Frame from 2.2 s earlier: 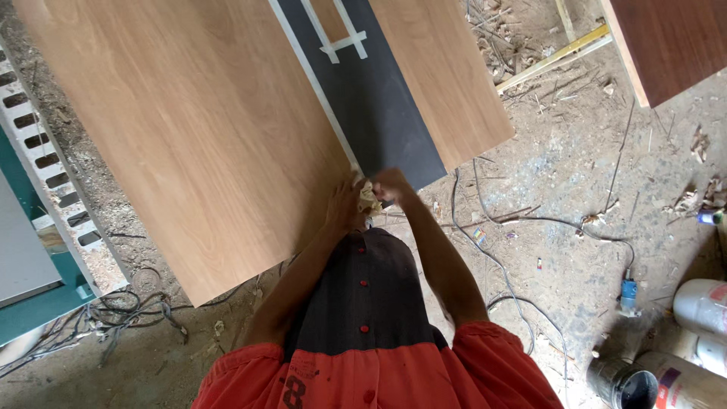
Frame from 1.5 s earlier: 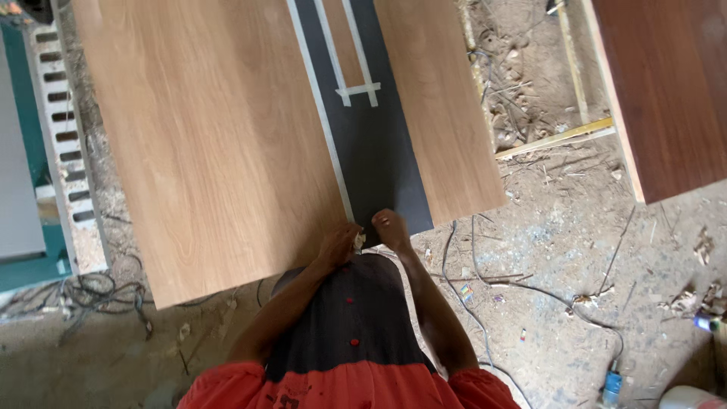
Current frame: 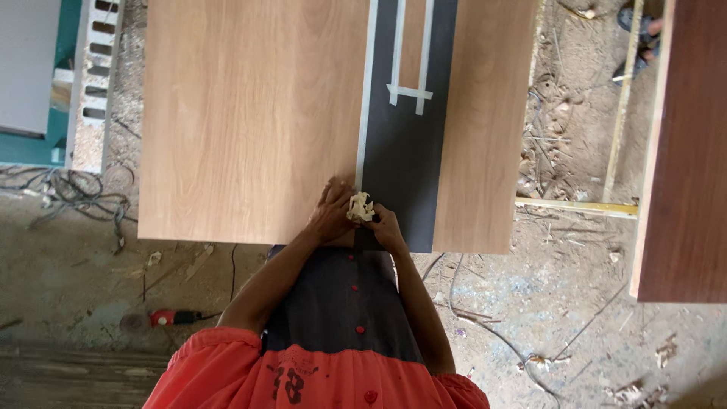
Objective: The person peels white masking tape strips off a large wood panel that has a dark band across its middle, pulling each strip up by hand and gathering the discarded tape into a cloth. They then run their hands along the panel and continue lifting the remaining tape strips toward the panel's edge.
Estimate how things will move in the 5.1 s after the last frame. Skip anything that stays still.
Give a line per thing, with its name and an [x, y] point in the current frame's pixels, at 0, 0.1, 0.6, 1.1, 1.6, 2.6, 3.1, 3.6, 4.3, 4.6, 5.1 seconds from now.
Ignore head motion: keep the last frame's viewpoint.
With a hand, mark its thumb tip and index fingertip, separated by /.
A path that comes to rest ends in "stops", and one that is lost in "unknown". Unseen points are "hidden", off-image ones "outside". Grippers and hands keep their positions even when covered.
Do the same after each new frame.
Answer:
crumpled wad of white masking tape: [361, 208] [362, 207] [360, 206] [368, 199] [370, 200] [355, 186] [374, 209] [367, 213] [373, 215] [371, 210] [373, 201]
left hand: [361, 225]/[360, 193] [363, 223]/[363, 193] [355, 228]/[345, 192] [355, 235]/[340, 201] [353, 226]/[336, 192] [356, 215]/[353, 194] [376, 213]/[382, 195] [375, 214]/[382, 198] [366, 220]/[374, 205] [367, 215]/[376, 193] [368, 206]/[366, 170]
right hand: [357, 216]/[357, 208] [356, 216]/[363, 200] [366, 197]/[371, 193] [373, 186]/[382, 182] [371, 190]/[377, 183] [363, 178]/[361, 174] [373, 210]/[388, 196] [358, 220]/[366, 201] [362, 213]/[366, 201] [365, 213]/[368, 192] [363, 197]/[371, 187]

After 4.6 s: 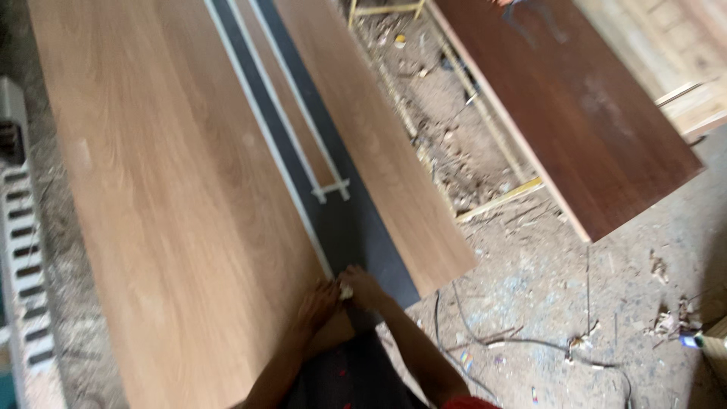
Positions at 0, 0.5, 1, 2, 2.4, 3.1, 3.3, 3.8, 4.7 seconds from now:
crumpled wad of white masking tape: [345, 291] [343, 281] [350, 274] [332, 258] [323, 250] [336, 235] [333, 241] [322, 240] [335, 224]
left hand: [344, 296]/[342, 274] [341, 288]/[324, 260] [340, 283]/[337, 273] [322, 257]/[321, 258] [317, 251]/[314, 249] [328, 256]/[320, 241] [324, 255]/[318, 241] [308, 244]/[304, 237] [324, 242]/[308, 227]
right hand: [342, 295]/[335, 277] [333, 284]/[335, 271] [332, 281]/[336, 274] [321, 268]/[327, 252] [314, 263]/[320, 241] [315, 248]/[322, 238] [317, 256]/[320, 246] [313, 250]/[321, 235] [320, 231]/[327, 227]

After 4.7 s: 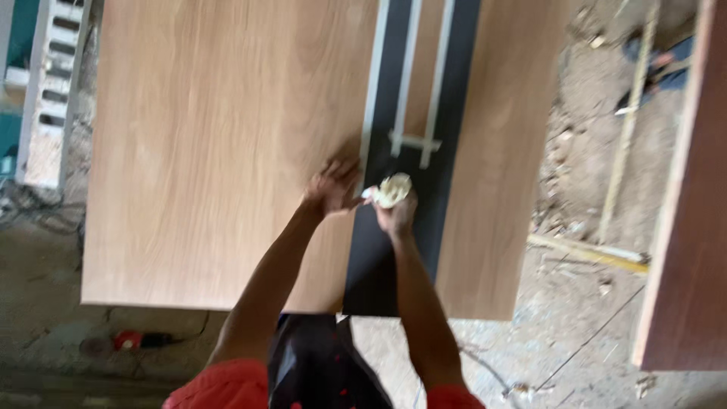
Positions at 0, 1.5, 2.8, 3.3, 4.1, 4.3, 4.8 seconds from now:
crumpled wad of white masking tape: [393, 190] [392, 181] [396, 180] [390, 162] [383, 159] [380, 151] [400, 152]
left hand: [368, 199]/[361, 170] [349, 200]/[334, 165] [356, 191]/[358, 187] [360, 193]/[360, 185] [356, 186]/[354, 173] [352, 182]/[351, 177] [367, 189]/[370, 169]
right hand: [371, 187]/[381, 186] [376, 185]/[382, 181] [377, 181]/[384, 177] [370, 170]/[381, 164] [365, 170]/[378, 167] [364, 161]/[376, 160] [376, 170]/[383, 162]

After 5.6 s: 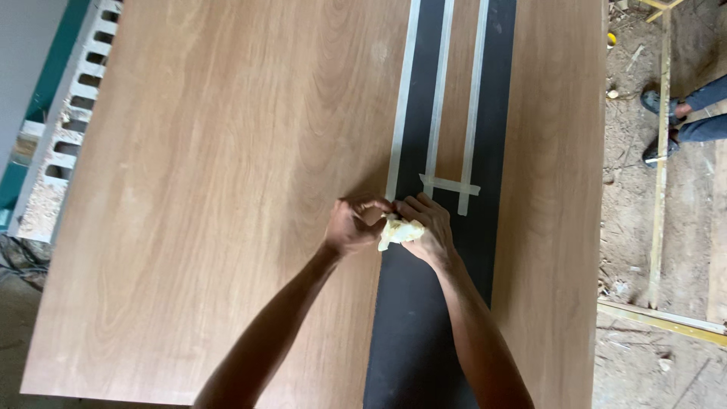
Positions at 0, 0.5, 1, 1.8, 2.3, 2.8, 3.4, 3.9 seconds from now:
crumpled wad of white masking tape: [401, 231] [409, 202] [404, 211] [411, 193] [397, 191] [394, 189] [395, 191] [405, 174]
left hand: [385, 215]/[391, 209] [395, 224]/[393, 201] [392, 200]/[392, 197] [386, 183]/[389, 180] [385, 163]/[388, 154] [401, 156]/[405, 148] [399, 136]/[400, 132] [408, 115]/[410, 100]
right hand: [391, 220]/[396, 210] [402, 199]/[405, 191] [386, 213]/[401, 198] [396, 184]/[407, 188] [390, 172]/[401, 168] [405, 149]/[410, 159] [392, 143]/[404, 141] [407, 112]/[412, 114]

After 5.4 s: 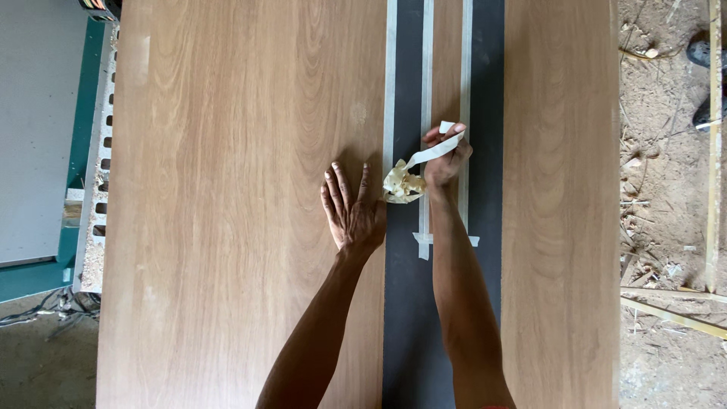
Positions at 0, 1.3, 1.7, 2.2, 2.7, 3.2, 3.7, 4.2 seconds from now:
crumpled wad of white masking tape: [402, 183] [405, 156] [390, 163] [385, 169] [398, 147] [408, 141] [398, 140] [398, 123]
left hand: [382, 201]/[363, 164] [385, 175]/[384, 157] [384, 164]/[380, 143] [370, 147]/[374, 145] [378, 152]/[380, 124] [394, 142]/[395, 137] [395, 119]/[396, 112] [388, 112]/[392, 98]
right hand: [460, 132]/[431, 137] [428, 127]/[432, 111] [391, 169]/[394, 141] [390, 181]/[386, 148] [404, 153]/[404, 137] [408, 145]/[410, 130] [396, 145]/[400, 115] [399, 125]/[399, 100]

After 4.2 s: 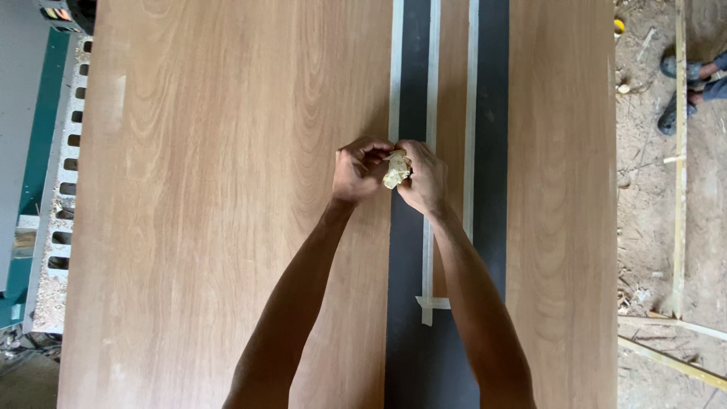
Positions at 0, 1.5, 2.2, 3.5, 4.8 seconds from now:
crumpled wad of white masking tape: [396, 169] [401, 125] [410, 111] [407, 102] [395, 118]
left hand: [387, 160]/[392, 146] [390, 114]/[391, 108] [387, 119]/[392, 91] [388, 89]/[388, 81] [388, 68]/[392, 61]
right hand: [396, 170]/[398, 147] [392, 137]/[401, 114] [403, 108]/[404, 100] [396, 94]/[399, 87] [394, 92]/[404, 78]

